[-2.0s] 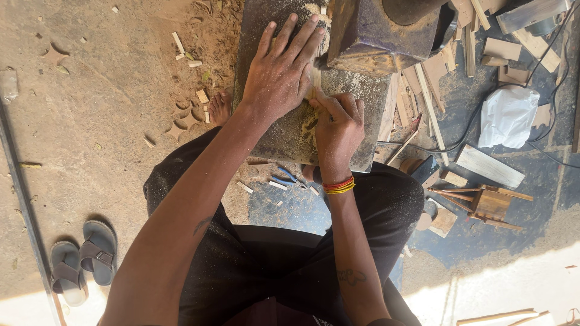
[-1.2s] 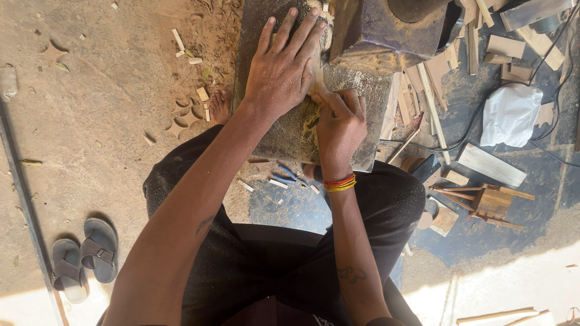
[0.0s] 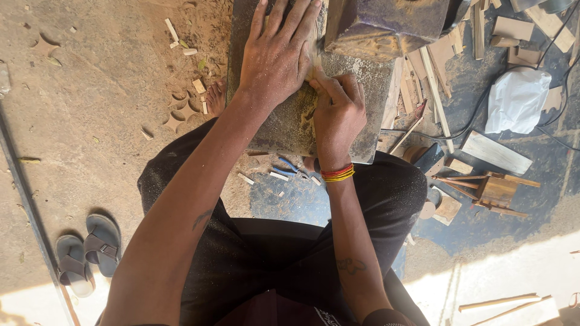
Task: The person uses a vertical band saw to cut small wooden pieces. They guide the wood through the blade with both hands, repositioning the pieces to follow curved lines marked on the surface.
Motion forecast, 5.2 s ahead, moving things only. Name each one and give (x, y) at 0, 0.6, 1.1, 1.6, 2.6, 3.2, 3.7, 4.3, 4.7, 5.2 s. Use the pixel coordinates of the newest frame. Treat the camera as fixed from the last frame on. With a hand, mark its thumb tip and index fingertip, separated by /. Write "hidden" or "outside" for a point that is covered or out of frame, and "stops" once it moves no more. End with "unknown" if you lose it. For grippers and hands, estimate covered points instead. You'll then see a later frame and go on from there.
notched pale wooden workpiece: (302, 52) (303, 52) (301, 58) (300, 57) (295, 66) (297, 69) (300, 73) (308, 77) (303, 89) (300, 104)
left hand: (304, 44)/(312, 3) (304, 48)/(311, 4) (301, 54)/(312, 18) (299, 60)/(302, 19) (297, 109)/(302, 38) (298, 104)/(303, 42) (307, 103)/(300, 44) (319, 109)/(302, 53) (309, 119)/(292, 70) (310, 133)/(294, 89)
right hand: (318, 83)/(320, 72) (323, 85)/(321, 71) (329, 84)/(323, 71) (329, 101)/(327, 69) (329, 101)/(329, 68) (325, 110)/(323, 75) (325, 105)/(327, 73) (334, 98)/(332, 75) (315, 125)/(328, 95) (348, 77)/(348, 65)

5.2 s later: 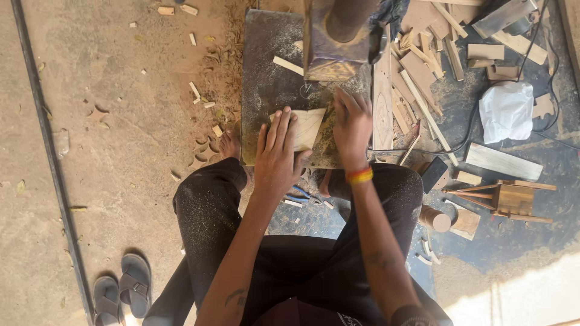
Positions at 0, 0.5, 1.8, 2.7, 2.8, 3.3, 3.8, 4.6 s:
notched pale wooden workpiece: (300, 128) (297, 136) (292, 136) (290, 145) (291, 135) (300, 117) (306, 109) (335, 237)
thin wooden offcut strip: (288, 65) (315, 83) (358, 49) (358, 49) (358, 49) hidden hidden hidden
left hand: (311, 151)/(293, 116) (310, 158)/(265, 112) (302, 160)/(283, 123) (292, 168)/(288, 121) (294, 159)/(285, 117) (305, 140)/(289, 100) (311, 131)/(296, 89) (309, 238)/(296, 221)
right hand: (337, 103)/(336, 94) (344, 93)/(345, 90) (316, 133)/(317, 124) (312, 134)/(311, 128) (314, 137)/(313, 122) (315, 127)/(316, 109) (319, 121)/(321, 101) (353, 237)/(373, 227)

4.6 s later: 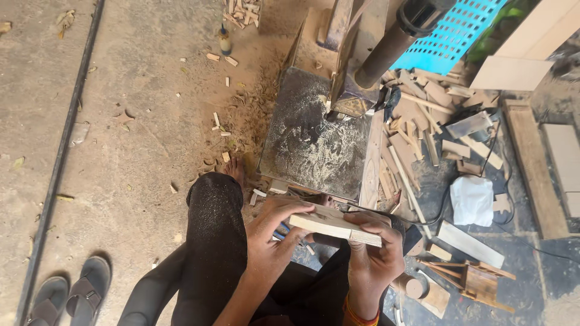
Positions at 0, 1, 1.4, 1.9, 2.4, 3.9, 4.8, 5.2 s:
notched pale wooden workpiece: (333, 225) (314, 201) (314, 172) (313, 148) (313, 145) (315, 144) (316, 140) (316, 140)
left hand: (311, 225)/(306, 205) (310, 193)/(315, 176) (308, 162)/(305, 152) (308, 168)/(308, 139) (309, 164)/(311, 134) (312, 162)/(313, 133) (313, 159)/(313, 129) (312, 158)/(311, 126)
right hand: (348, 229)/(365, 222) (333, 191)/(338, 177) (332, 167)/(342, 155) (317, 169)/(320, 154) (318, 163)/(318, 147) (325, 163)/(320, 145) stops

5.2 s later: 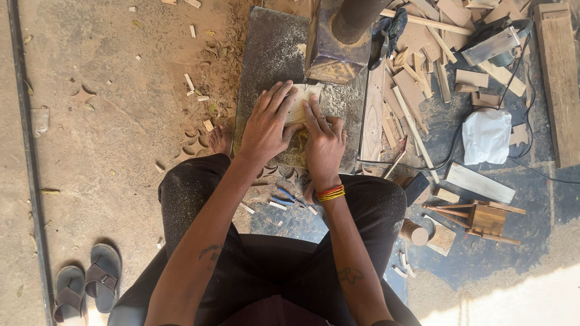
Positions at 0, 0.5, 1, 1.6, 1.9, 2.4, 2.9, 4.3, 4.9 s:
notched pale wooden workpiece: (302, 103) (298, 105) (297, 129) (295, 137) (294, 130) (292, 121) (290, 117) stops
left hand: (299, 126)/(293, 88) (298, 127)/(284, 82) (279, 151)/(284, 122) (303, 153)/(291, 124) (308, 154)/(288, 109) (302, 155)/(286, 96) (300, 152)/(285, 90) (298, 151)/(285, 90) (292, 151)/(291, 93)
right hand: (316, 127)/(306, 104) (313, 129)/(306, 107) (301, 154)/(305, 144) (311, 148)/(313, 135) (312, 139)/(309, 117) (299, 130)/(306, 107) (298, 127)/(305, 103) (298, 126)/(303, 103) (291, 141)/(297, 122)

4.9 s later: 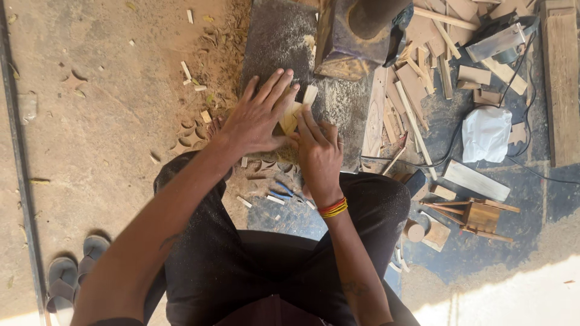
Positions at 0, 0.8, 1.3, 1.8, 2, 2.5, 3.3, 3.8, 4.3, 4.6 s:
notched pale wooden workpiece: (290, 112) (289, 107) (290, 107) (292, 106) (293, 106) (293, 106) (296, 105) stops
left hand: (294, 147)/(294, 87) (276, 112)/(297, 90) (280, 117)/(297, 89) (280, 114)/(297, 87) (280, 111)/(295, 87) (281, 114)/(294, 86) (286, 117)/(296, 84) (286, 112)/(296, 83) (287, 115)/(297, 82) (289, 118)/(297, 81)
right hand: (293, 137)/(300, 118) (287, 132)/(301, 113) (292, 132)/(303, 112) (294, 133)/(304, 112) (296, 132)/(305, 110) (296, 130)/(305, 108) (300, 128)/(307, 107) (304, 127)/(308, 107) stops

